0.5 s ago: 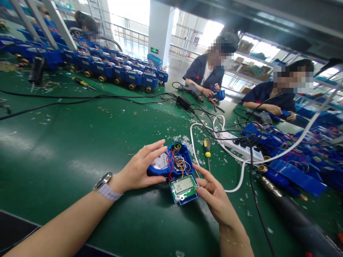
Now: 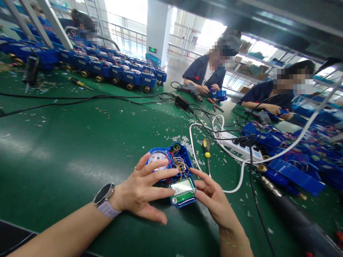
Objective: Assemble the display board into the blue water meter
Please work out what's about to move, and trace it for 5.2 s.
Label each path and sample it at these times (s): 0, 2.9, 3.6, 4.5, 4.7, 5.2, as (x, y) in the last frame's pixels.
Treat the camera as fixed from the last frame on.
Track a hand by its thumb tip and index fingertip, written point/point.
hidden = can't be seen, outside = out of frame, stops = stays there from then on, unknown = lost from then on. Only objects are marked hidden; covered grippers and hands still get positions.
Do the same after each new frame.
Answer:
display board in blue cover: (183, 192) (173, 183) (173, 182) (174, 188) (173, 192) (173, 193)
left hand: (165, 225)/(173, 193) (158, 162)/(164, 154) (163, 178)/(152, 183) (164, 175)/(147, 187) (165, 175)/(151, 186) (161, 172)/(158, 188)
right hand: (195, 190)/(188, 170) (177, 198)/(174, 164) (178, 192)/(182, 168) (183, 193)/(182, 172) (185, 192)/(182, 171) (186, 194)/(183, 173)

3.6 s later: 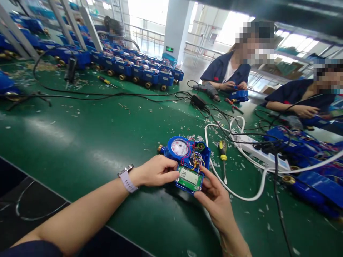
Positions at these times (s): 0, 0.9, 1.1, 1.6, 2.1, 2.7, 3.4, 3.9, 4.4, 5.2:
display board in blue cover: (189, 179) (190, 185) (190, 188) (190, 190) (200, 186) (228, 183) (192, 191) (189, 190) (187, 190) (197, 204)
left hand: (179, 174)/(169, 177) (181, 170)/(164, 180) (182, 171)/(168, 180) (179, 167)/(175, 183) (185, 174)/(184, 185) (188, 194)/(192, 189) (185, 200)/(184, 176) unknown
right hand: (195, 189)/(199, 166) (200, 191)/(200, 171) (203, 191)/(199, 170) (203, 193)/(201, 171) (212, 192)/(205, 169) (238, 178)/(227, 175) (212, 203)/(208, 180) outside outside unknown

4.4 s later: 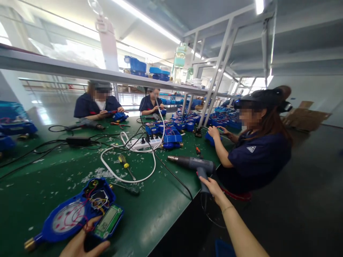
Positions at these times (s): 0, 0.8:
dark gray heat gun: (197, 165) (193, 187)
right hand: (200, 176)/(201, 178) (183, 216)/(184, 200)

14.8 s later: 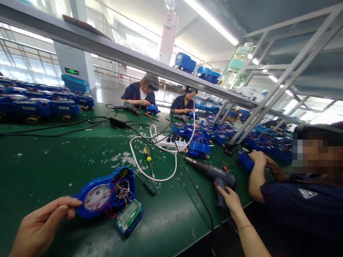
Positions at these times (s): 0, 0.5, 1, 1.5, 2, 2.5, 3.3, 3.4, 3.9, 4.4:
display board in blue cover: (129, 216) (129, 216) (129, 216) (129, 216) (129, 216) (129, 216) (130, 216) (129, 216) (115, 229) (103, 235)
dark green-handled screwdriver: (147, 186) (147, 186) (147, 186) (147, 186) (172, 181) (174, 190) (135, 196) (135, 195) (125, 198) (116, 199)
right hand: (219, 185)/(220, 186) (233, 185)/(234, 186) (178, 186)/(179, 180) (157, 194)/(158, 188) (181, 184)/(182, 184) (180, 191)/(184, 182) (125, 227)/(143, 196) (125, 228)/(143, 196) (113, 245)/(131, 207) (113, 248)/(124, 214)

